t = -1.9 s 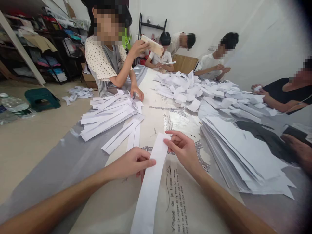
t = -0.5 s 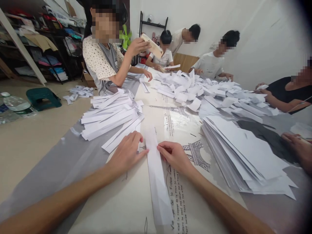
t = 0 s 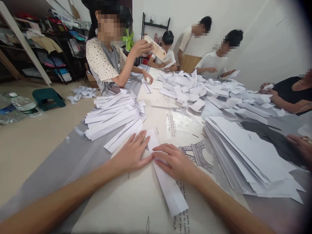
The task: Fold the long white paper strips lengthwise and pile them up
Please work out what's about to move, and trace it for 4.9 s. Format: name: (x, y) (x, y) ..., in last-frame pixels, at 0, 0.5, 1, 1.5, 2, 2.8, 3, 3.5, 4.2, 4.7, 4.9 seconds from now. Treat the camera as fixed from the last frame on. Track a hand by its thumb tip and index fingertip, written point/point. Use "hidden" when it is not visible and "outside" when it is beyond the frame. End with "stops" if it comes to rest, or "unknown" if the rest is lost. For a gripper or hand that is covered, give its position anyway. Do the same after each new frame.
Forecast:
long white paper strip: (165, 173) (161, 169) (162, 169) (164, 170) (165, 166) (166, 162) (166, 163) (162, 159) stops
left hand: (153, 156)/(151, 138) (156, 162)/(147, 135) (157, 163)/(149, 135) (165, 175)/(153, 145) (162, 161)/(153, 144) (155, 155)/(150, 138) (155, 154)/(149, 138) (155, 154)/(149, 139) (155, 153)/(149, 139) (149, 148)/(150, 135) (148, 147)/(149, 139)
right hand: (158, 158)/(151, 155) (160, 182)/(151, 158) (176, 215)/(162, 199) (171, 223)/(163, 206) (169, 163)/(168, 156) (166, 155)/(160, 145) (165, 154)/(161, 147) (167, 156)/(159, 153) (164, 158)/(156, 153) (164, 168)/(154, 154) (165, 163)/(152, 155)

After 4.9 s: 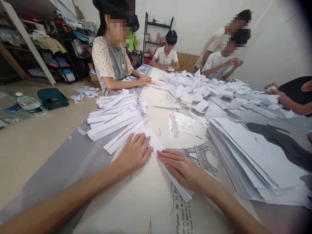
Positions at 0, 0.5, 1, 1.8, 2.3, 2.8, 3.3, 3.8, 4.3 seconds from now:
long white paper strip: (164, 161) (161, 160) (162, 159) (167, 161) (163, 145) (157, 154) (158, 153) stops
left hand: (151, 148)/(151, 140) (152, 149)/(151, 137) (153, 149)/(149, 134) (145, 143)/(147, 135) (145, 145)/(152, 142) (147, 153)/(145, 155) (147, 145)/(144, 148) (140, 143)/(145, 149) (147, 145)/(146, 148)
right hand: (167, 165)/(155, 156) (166, 167)/(154, 153) (175, 184)/(161, 170) (172, 163)/(177, 166) (179, 151)/(173, 152) (166, 159)/(164, 162) (172, 154)/(172, 158) (174, 154)/(172, 160) (178, 154)/(177, 160)

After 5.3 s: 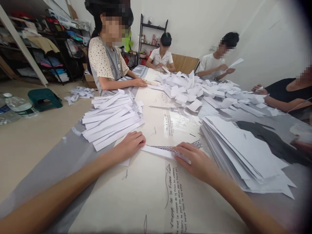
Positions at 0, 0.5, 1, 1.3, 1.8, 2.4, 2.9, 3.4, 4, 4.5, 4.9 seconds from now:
left hand: (144, 142)/(141, 148) (144, 150)/(150, 152) (155, 163)/(159, 157) (156, 165)/(159, 152) (152, 160)/(154, 144) (151, 162)/(155, 143) (152, 163)/(156, 145) (166, 174)/(168, 153) (167, 175)/(169, 154) (167, 175)/(169, 153) (156, 171)/(153, 146)
right hand: (179, 157)/(174, 153) (180, 155)/(179, 159) (179, 153)/(177, 157) (174, 157)/(179, 158) (175, 158)/(177, 159) (178, 154)/(182, 160) (178, 153)/(182, 161) (178, 153)/(183, 160) (182, 154)/(185, 160) (186, 165)/(170, 156) (189, 168)/(174, 156)

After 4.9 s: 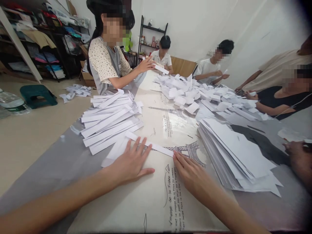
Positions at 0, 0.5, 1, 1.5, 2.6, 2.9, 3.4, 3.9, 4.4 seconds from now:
folded white paper strip: (116, 152) (116, 152) (114, 156) (111, 161) (135, 152) (126, 149) (133, 150) (137, 147) (141, 145)
pile of folded paper strips: (111, 120) (111, 120) (111, 120) (111, 120) (111, 120) (106, 115) stops
left hand: (156, 171)/(152, 146) (145, 158)/(143, 148) (130, 145)/(138, 141) (132, 148)/(139, 134) (134, 141)/(138, 135) (125, 133)/(125, 134) (142, 152)/(144, 141) (137, 143)/(142, 133) (140, 144)/(141, 135)
right hand: (187, 168)/(173, 156) (168, 155)/(162, 150) (162, 147)/(158, 150) (162, 148)/(154, 150) (160, 148)/(154, 150) (166, 149)/(152, 150) (164, 163)/(153, 147) (168, 161)/(157, 156) (156, 159)/(160, 170)

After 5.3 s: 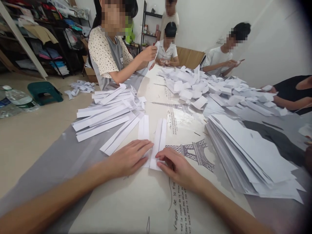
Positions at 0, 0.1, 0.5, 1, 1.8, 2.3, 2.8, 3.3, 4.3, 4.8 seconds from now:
long white paper strip: (158, 144) (158, 145) (156, 143) (154, 141) (155, 140) (155, 140) (155, 139) (155, 140) (156, 139) (151, 134)
left hand: (148, 158)/(156, 146) (149, 159)/(156, 146) (153, 165)/(157, 145) (151, 163)/(157, 144) (151, 153)/(156, 143) (151, 156)/(157, 143) (151, 158)/(159, 142) (161, 137)/(162, 133) (155, 171)/(157, 163) (152, 163)/(157, 160)
right hand: (160, 163)/(156, 160) (159, 164)/(155, 161) (161, 162)/(153, 163) (162, 172)/(150, 164) (163, 172)/(151, 161) (163, 173)/(150, 163) (166, 173)/(158, 168) (166, 173)/(157, 170) (162, 167)/(158, 168) (165, 159)/(155, 160)

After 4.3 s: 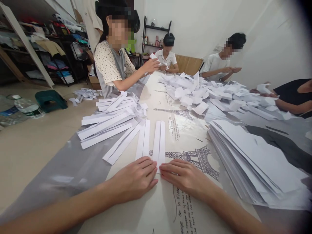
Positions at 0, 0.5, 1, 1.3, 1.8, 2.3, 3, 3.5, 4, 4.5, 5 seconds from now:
long white paper strip: (159, 146) (154, 141) (190, 150) (189, 150) (191, 155) (149, 134) hidden hidden hidden hidden hidden
folded white paper strip: (143, 143) (143, 143) (143, 143) (143, 143) (143, 143) (143, 143) (143, 143) (143, 143) (143, 143) (143, 147) (142, 151)
left hand: (159, 179)/(160, 170) (155, 170)/(160, 168) (147, 152)/(163, 141) (158, 163)/(165, 143) (148, 156)/(166, 144) (130, 142)/(143, 129) (119, 139)/(119, 137) (116, 127)/(116, 123) (135, 137)/(136, 131) (139, 144)/(143, 139) (139, 145)/(145, 138)
right hand: (166, 175)/(161, 176) (168, 167)/(158, 168) (218, 152)/(220, 154) (220, 150)/(224, 152) (226, 153)/(228, 161) (187, 151)/(183, 139) (177, 162)/(168, 150) (178, 163)/(167, 152) (235, 146)/(236, 147) (240, 147)/(238, 145) (235, 146)/(234, 147)

